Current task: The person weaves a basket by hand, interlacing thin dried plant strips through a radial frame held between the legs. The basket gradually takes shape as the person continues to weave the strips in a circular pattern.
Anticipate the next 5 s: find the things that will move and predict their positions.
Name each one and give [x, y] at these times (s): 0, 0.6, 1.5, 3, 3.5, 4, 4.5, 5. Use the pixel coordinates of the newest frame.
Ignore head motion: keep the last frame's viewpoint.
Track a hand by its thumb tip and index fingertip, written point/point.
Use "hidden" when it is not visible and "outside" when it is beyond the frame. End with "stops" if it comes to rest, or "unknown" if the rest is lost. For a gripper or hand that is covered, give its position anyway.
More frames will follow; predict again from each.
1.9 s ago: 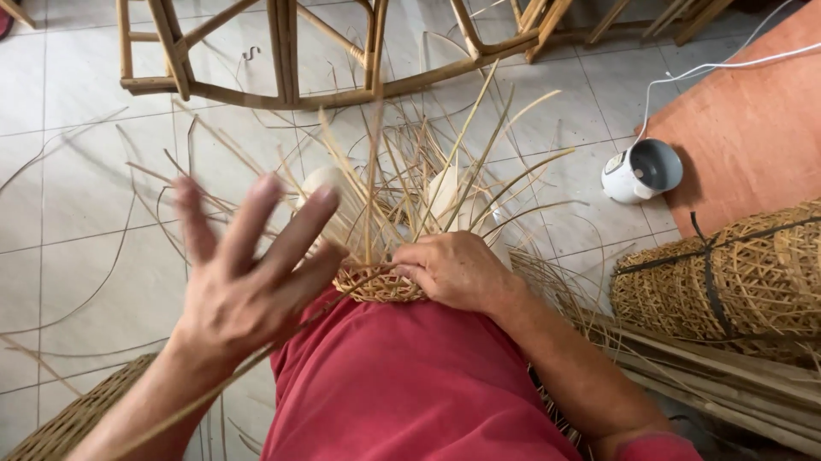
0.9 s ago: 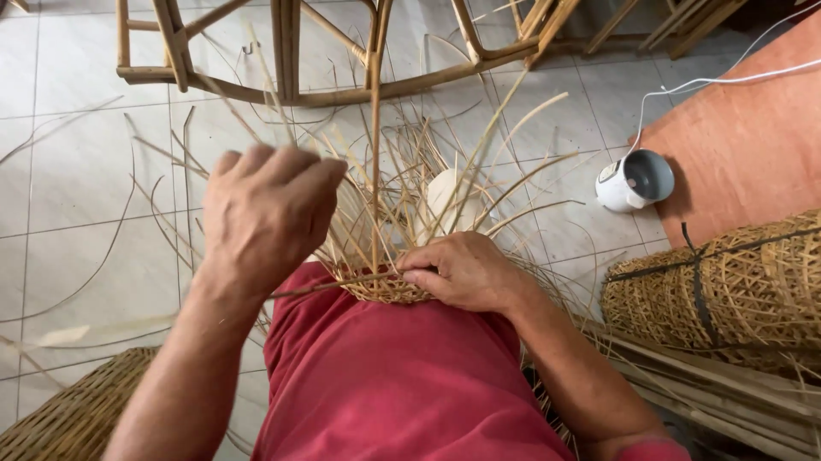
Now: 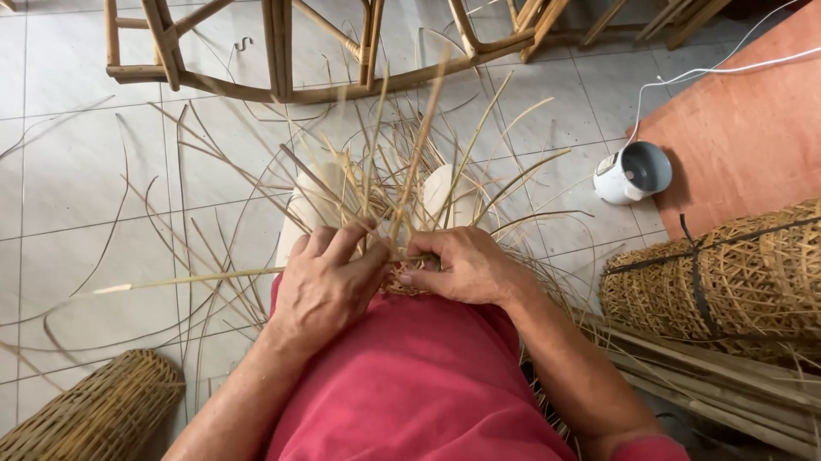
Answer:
left hand: [389, 260]/[384, 249] [384, 267]/[387, 258] [392, 268]/[396, 253] [383, 284]/[394, 260] [385, 282]/[397, 256] [387, 282]/[399, 255] [394, 285]/[406, 260] [403, 290]/[403, 252]
right hand: [407, 274]/[414, 273] [392, 272]/[415, 272] [396, 264]/[407, 278] [412, 264]/[404, 262] [416, 270]/[413, 257] [419, 283]/[414, 254] [431, 279]/[419, 252] [416, 277]/[406, 267]

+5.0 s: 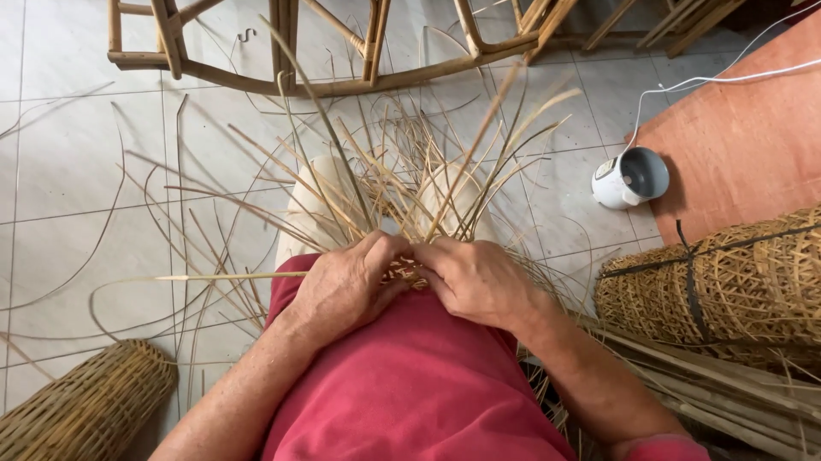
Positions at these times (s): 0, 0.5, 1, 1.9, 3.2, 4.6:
left hand: [407, 286]/[408, 248] [382, 297]/[382, 285] [385, 258]/[375, 254] [303, 262]/[287, 248] [379, 245]/[373, 256] [334, 228]/[322, 235]
right hand: [421, 273]/[411, 263] [426, 245]/[424, 251] [410, 263]/[412, 270] [417, 263]/[411, 264] [417, 263]/[409, 266] [422, 261]/[412, 259]

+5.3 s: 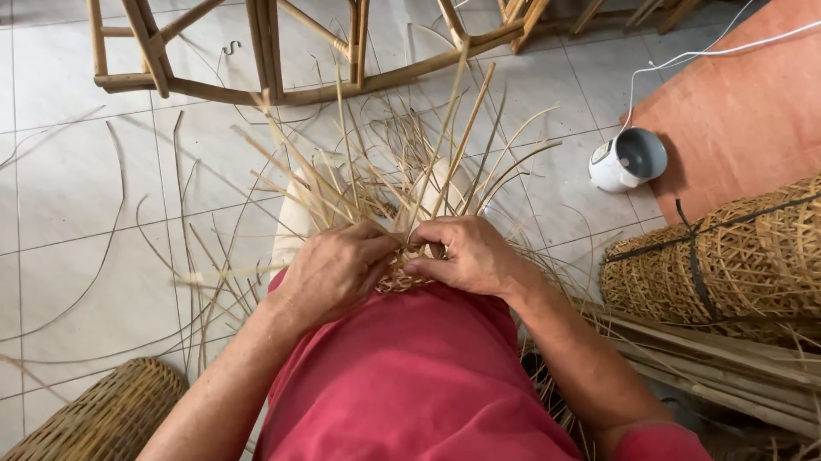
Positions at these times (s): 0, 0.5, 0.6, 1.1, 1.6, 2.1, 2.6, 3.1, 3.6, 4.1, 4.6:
left hand: [394, 257]/[389, 263] [384, 257]/[392, 252] [389, 254]/[394, 252] [400, 258]/[396, 260] [409, 250]/[401, 257] [399, 271]/[395, 263] [401, 269]/[394, 259] [397, 288]/[400, 253] [392, 280]/[397, 251] [395, 281]/[404, 260] [390, 270]/[396, 252]
right hand: [405, 267]/[409, 251] [417, 242]/[405, 243] [417, 247]/[404, 247] [415, 251]/[406, 255] [411, 266]/[408, 266] [406, 264]/[406, 268] [408, 259]/[412, 265] [411, 255]/[413, 266] [412, 285]/[404, 249] [414, 288]/[406, 249] [437, 263]/[426, 232]

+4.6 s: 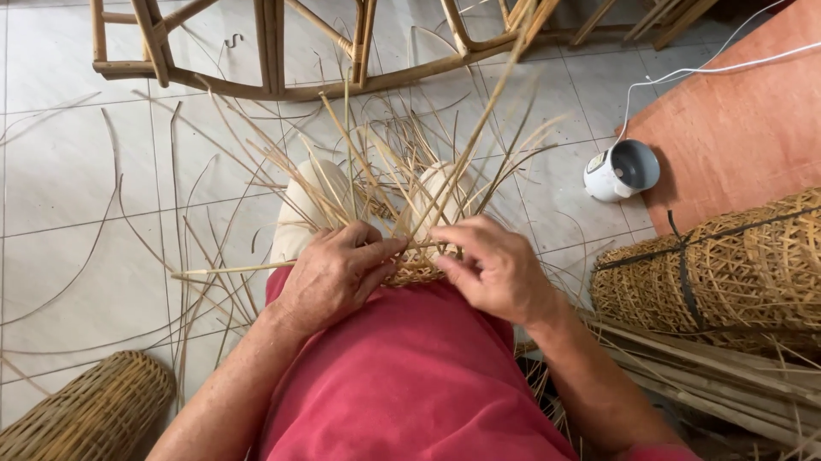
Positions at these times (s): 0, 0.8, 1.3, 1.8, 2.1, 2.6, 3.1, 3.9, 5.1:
partly woven basket with radial strips: [410, 264] [392, 269] [396, 266] [397, 271] [392, 268] [384, 271] [421, 249] [410, 267] [405, 275]
left hand: [394, 266]/[400, 249] [374, 247]/[396, 237] [370, 254]/[369, 245] [385, 243]/[375, 241] [334, 276]/[316, 293] [300, 261]/[288, 268] [417, 263]/[418, 240] [398, 251]/[408, 247] [405, 265]/[394, 260]
right hand: [440, 261]/[431, 230] [408, 257]/[397, 254] [408, 249]/[402, 246] [404, 260]/[403, 259] [409, 257]/[400, 251] [413, 261]/[393, 257] [435, 240]/[435, 240] [424, 253]/[422, 252] [413, 253]/[424, 259]

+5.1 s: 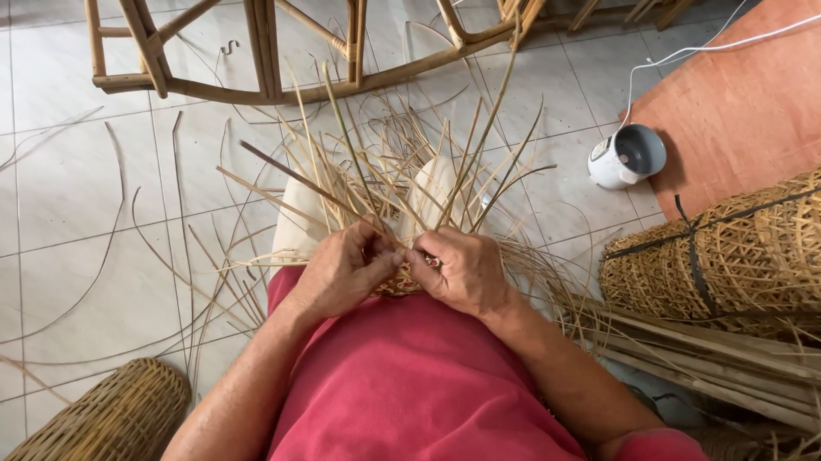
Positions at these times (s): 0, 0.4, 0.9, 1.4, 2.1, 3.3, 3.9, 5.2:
partly woven basket with radial strips: [400, 274] [407, 272] [417, 264] [423, 265] [413, 266] [399, 263] [394, 267] [404, 267]
left hand: [399, 264]/[389, 259] [399, 261]/[394, 245] [397, 279]/[396, 243] [405, 279]/[408, 244] [393, 279]/[399, 257] [346, 299]/[348, 280] [372, 326]/[396, 307] [398, 254]/[404, 206]
right hand: [407, 252]/[419, 257] [415, 245]/[416, 254] [420, 278]/[410, 236] [447, 266]/[444, 224] [413, 247]/[402, 248] [425, 247]/[408, 246] [422, 257]/[409, 254] [409, 259]/[414, 256]

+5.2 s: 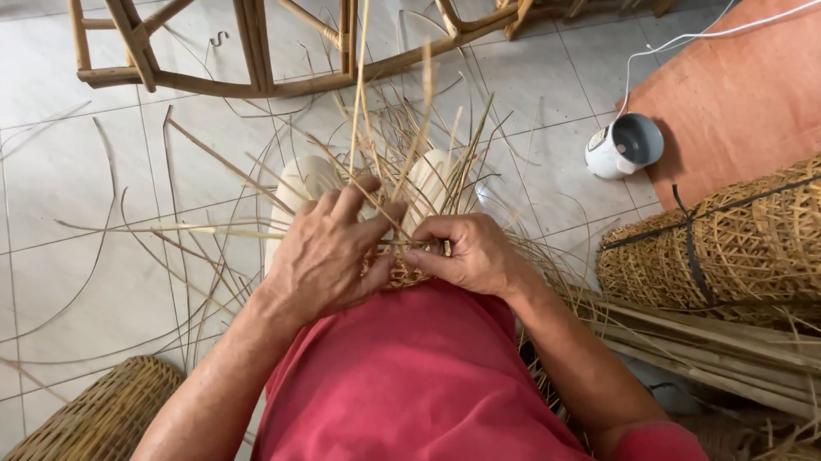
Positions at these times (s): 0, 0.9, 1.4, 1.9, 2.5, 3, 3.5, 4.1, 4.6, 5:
left hand: [394, 251]/[400, 201] [388, 260]/[387, 251] [391, 254]/[397, 251] [381, 251]/[396, 233] [390, 253]/[395, 244] [396, 270]/[406, 249] [394, 268]/[396, 239] [388, 253]/[392, 242] [386, 251]/[374, 254] [391, 250]/[388, 237]
right hand: [405, 256]/[411, 253] [414, 251]/[406, 257] [423, 251]/[407, 252] [410, 242]/[413, 260] [416, 238]/[413, 254] [416, 241]/[413, 249] [416, 267]/[405, 235] [418, 262]/[413, 243] [412, 261]/[409, 252] [412, 255]/[414, 234]

